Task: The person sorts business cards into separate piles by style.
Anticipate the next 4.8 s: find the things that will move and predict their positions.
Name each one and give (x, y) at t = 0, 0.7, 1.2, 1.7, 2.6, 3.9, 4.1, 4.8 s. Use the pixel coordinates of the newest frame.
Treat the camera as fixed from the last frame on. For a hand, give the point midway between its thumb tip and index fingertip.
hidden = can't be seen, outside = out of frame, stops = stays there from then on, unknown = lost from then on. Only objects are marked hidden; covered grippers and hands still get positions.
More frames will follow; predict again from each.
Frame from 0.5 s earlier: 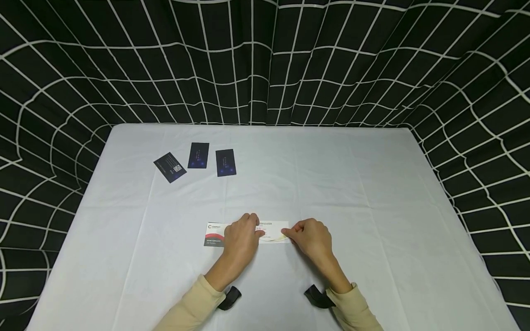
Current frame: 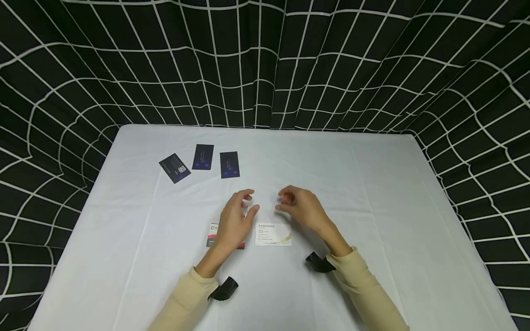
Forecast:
dark blue business card: (229, 165) (227, 165) (230, 164) (234, 167) (292, 211) (312, 233) stops
left hand: (261, 199) (230, 174) (224, 174) (230, 171) (290, 208) (309, 230) (310, 229) (231, 166)
right hand: (283, 203) (231, 162) (233, 159) (246, 161) (310, 204) (326, 233) (326, 233) (262, 182)

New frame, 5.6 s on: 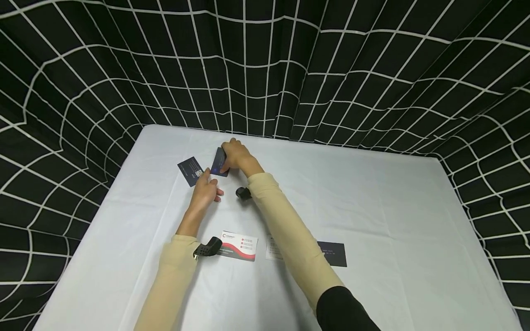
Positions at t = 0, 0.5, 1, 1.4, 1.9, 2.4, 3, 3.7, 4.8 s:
dark blue business card: (219, 162) (219, 163) (223, 169) (245, 180) (282, 205) (326, 240) (338, 255) (336, 254) (338, 259)
left hand: (216, 174) (213, 170) (221, 168) (241, 176) (275, 201) (314, 233) (327, 248) (322, 250) (237, 179)
right hand: (226, 158) (227, 154) (239, 162) (261, 173) (297, 198) (342, 235) (354, 254) (350, 255) (259, 203)

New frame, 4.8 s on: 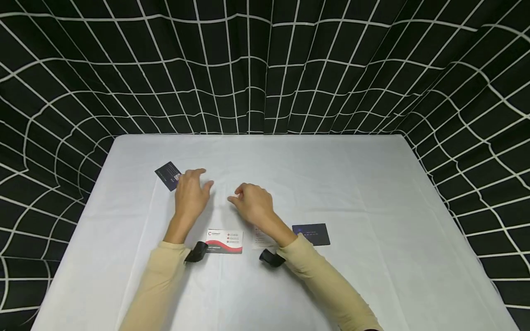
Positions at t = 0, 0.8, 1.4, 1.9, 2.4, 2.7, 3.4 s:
dark business card with QR code: (169, 176) (168, 170) (167, 176) (198, 182) (241, 193) (271, 205) (309, 232)
left hand: (213, 177) (176, 166) (168, 165) (192, 178) (237, 189) (265, 200) (302, 226)
right hand: (237, 197) (184, 179) (181, 178) (212, 176) (256, 184) (286, 198) (324, 229)

